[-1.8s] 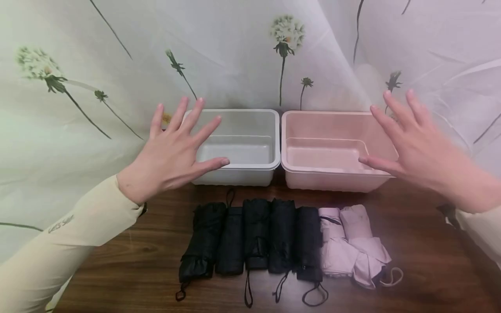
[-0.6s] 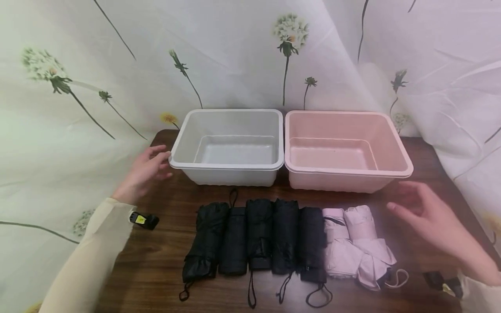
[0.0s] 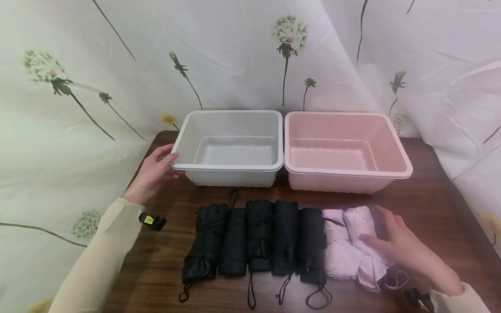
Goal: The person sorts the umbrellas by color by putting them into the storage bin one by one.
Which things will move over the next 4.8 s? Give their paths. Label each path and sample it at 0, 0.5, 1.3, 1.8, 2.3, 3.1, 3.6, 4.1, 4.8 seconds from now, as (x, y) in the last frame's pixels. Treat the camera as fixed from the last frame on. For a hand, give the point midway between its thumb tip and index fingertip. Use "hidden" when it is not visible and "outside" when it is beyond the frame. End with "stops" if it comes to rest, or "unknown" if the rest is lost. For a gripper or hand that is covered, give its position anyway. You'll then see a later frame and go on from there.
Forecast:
pink folded umbrella: (366, 245) (362, 246) (368, 245) (380, 235) (392, 221) hidden hidden (352, 180) (320, 157)
right hand: (358, 219) (347, 221) (358, 221) (373, 213) (383, 201) unknown

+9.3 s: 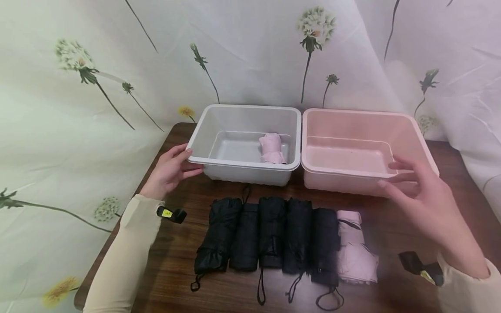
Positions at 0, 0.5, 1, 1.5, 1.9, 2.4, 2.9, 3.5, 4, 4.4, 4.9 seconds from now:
pink folded umbrella: (355, 247) (355, 247) (351, 245) (351, 243) (355, 239) (353, 238) (353, 236) (358, 230) (360, 225) (363, 214) (361, 189)
right hand: (374, 170) (347, 214) (335, 235) (340, 233) (346, 232) (344, 230) (345, 230) (348, 223) (347, 217) (349, 205) (346, 182)

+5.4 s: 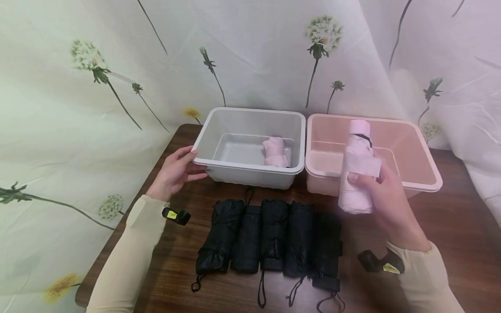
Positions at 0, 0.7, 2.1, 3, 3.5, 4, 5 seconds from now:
pink folded umbrella: (358, 167) (331, 140) (280, 136) (238, 152) stops
right hand: (341, 166) (315, 138) (269, 132) (275, 129) (292, 133) (323, 142) (333, 204)

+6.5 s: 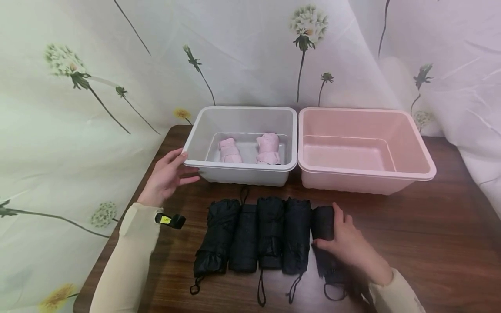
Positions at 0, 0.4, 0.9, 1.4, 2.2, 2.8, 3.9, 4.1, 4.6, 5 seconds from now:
black folded umbrella: (326, 243) (329, 243) (332, 243) (334, 239) (330, 227) (339, 214) (363, 174) (364, 166) (369, 147) (365, 138)
right hand: (314, 222) (317, 221) (321, 221) (324, 217) (322, 207) (327, 201) (353, 158) (356, 149) (359, 137) (358, 129)

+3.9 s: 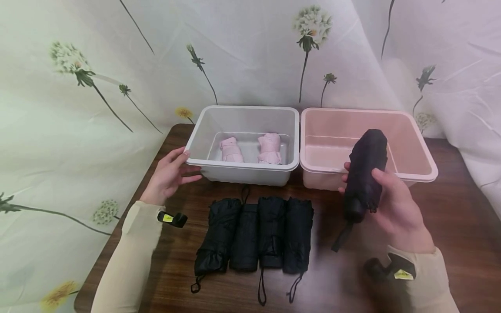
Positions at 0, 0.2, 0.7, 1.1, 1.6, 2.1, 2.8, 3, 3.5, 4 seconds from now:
black folded umbrella: (366, 175) (367, 167) (372, 147) (368, 139) (358, 136) (348, 133) (341, 130) (339, 130) (318, 155) (318, 155)
right hand: (356, 158) (358, 150) (362, 138) (361, 130) (349, 128) (338, 124) (330, 122) (333, 121) (338, 125) (332, 137)

